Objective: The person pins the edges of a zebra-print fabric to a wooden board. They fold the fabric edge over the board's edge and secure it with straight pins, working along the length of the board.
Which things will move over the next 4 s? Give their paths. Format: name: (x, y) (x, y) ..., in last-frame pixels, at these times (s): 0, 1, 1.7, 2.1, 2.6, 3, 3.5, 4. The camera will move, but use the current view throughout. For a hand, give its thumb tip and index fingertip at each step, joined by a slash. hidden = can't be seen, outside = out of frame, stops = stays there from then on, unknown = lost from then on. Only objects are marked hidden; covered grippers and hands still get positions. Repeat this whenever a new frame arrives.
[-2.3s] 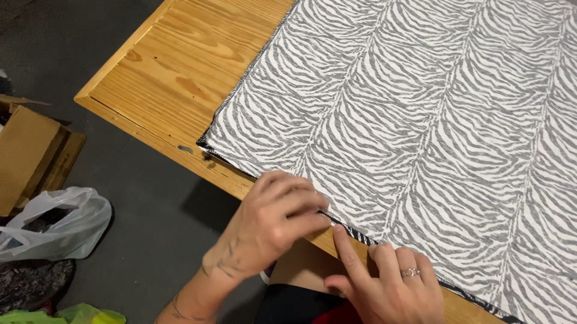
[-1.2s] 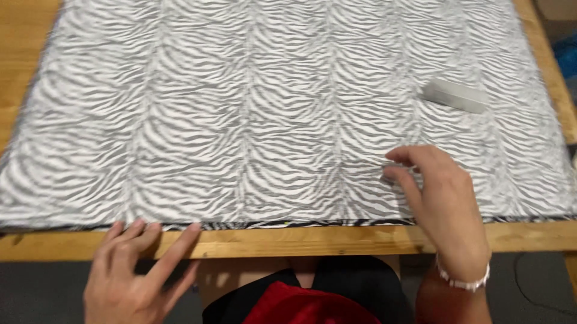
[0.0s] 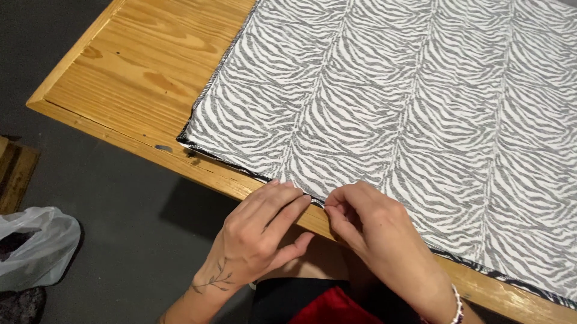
zebra-print fabric: (433, 103) (417, 108) (417, 108) (418, 109) (476, 118) stops
straight pin: (323, 205) (321, 203) (316, 201) (310, 197) hidden hidden hidden hidden
left hand: (314, 230)/(308, 199) (317, 239)/(302, 197) (324, 237)/(310, 196) (302, 209)/(290, 195) (409, 232)/(407, 211) (500, 312)/(527, 228) outside outside
right hand: (331, 212)/(331, 210) (330, 206)/(333, 214) (324, 207)/(329, 205) (332, 222)/(346, 219) (527, 266)/(536, 258) outside outside outside

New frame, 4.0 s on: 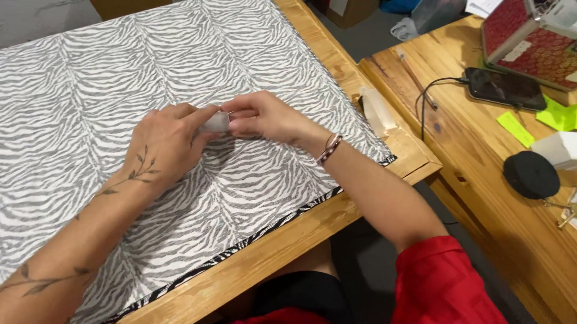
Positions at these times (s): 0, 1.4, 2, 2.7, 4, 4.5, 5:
translucent plastic pin box: (209, 121) (172, 143) (149, 129) (187, 142) (203, 159) (156, 144) (145, 147)
small bunch of straight pins: hidden hidden hidden hidden (226, 156) (228, 142) (230, 141)
left hand: (212, 135)/(216, 111) (181, 154)/(174, 129) (156, 140)/(158, 116) (185, 151)/(191, 125) (201, 165)/(207, 141) (154, 155)/(165, 129) (246, 218)/(238, 184)
right hand: (230, 128)/(220, 111) (217, 124)/(216, 113) (225, 139)/(218, 136) (202, 160)/(192, 140) (226, 167)/(225, 165) (235, 140)/(226, 142) (267, 110)/(268, 117)

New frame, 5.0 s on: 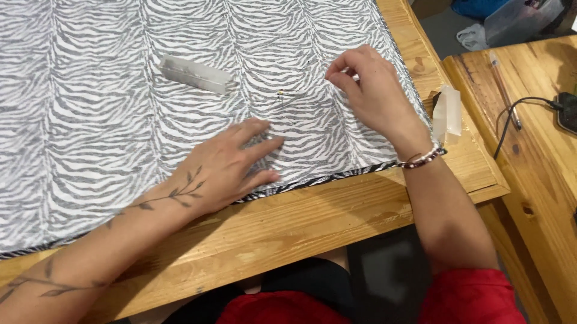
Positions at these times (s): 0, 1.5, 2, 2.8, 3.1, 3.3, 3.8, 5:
zebra-print fabric: (153, 86) (262, 97) (263, 97) (264, 98) (266, 98) (258, 101) (248, 104) (260, 103)
left hand: (282, 174)/(280, 140) (409, 163)/(407, 157) (428, 149)/(429, 150) (433, 153)/(435, 149) (435, 186)/(436, 166) (434, 203)/(437, 177) (419, 215)/(424, 187) (395, 167)/(392, 167)
right hand: (333, 71)/(330, 79) (444, 154)/(439, 152) (447, 156)/(438, 148) (463, 142)/(464, 138) (466, 119)/(460, 112) (426, 152)/(420, 149) (392, 164)/(400, 163) (436, 167)/(430, 155)

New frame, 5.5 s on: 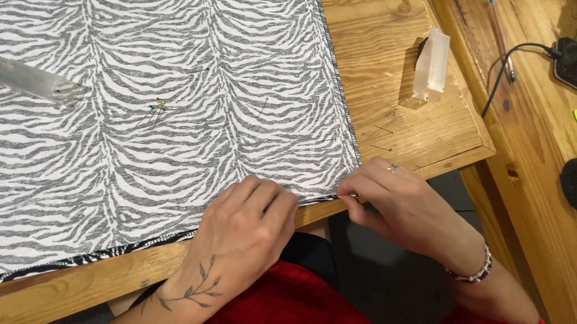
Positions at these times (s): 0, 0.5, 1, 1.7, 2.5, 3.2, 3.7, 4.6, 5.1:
zebra-print fabric: (144, 112) (139, 114) (146, 105) (158, 97) (147, 92) (146, 96) (142, 96) (124, 97) (113, 104)
left hand: (289, 199)/(286, 209) (282, 207)/(300, 201) (283, 211)/(304, 196) (327, 214)/(337, 185) (319, 221)/(332, 192) (315, 226)/(328, 194) (316, 224)/(331, 193) (306, 231)/(322, 203) (289, 236)/(293, 229)
right hand: (348, 197)/(344, 196) (341, 183)/(343, 183) (361, 176)/(332, 185) (369, 195)/(359, 186) (353, 202)/(344, 191) (359, 202)/(346, 194) (367, 200)/(354, 194) (329, 196)/(355, 188) (319, 201)/(310, 204)

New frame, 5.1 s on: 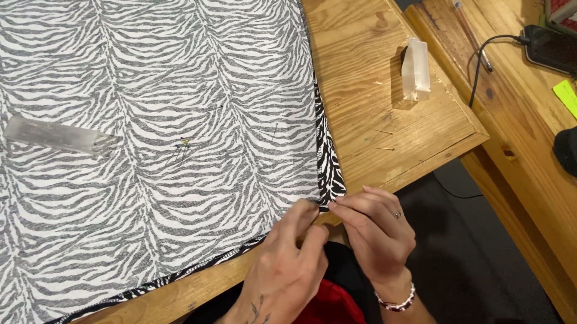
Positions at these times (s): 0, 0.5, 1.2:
left hand: (315, 241)/(318, 234) (319, 214)/(326, 190) (320, 216)/(326, 208)

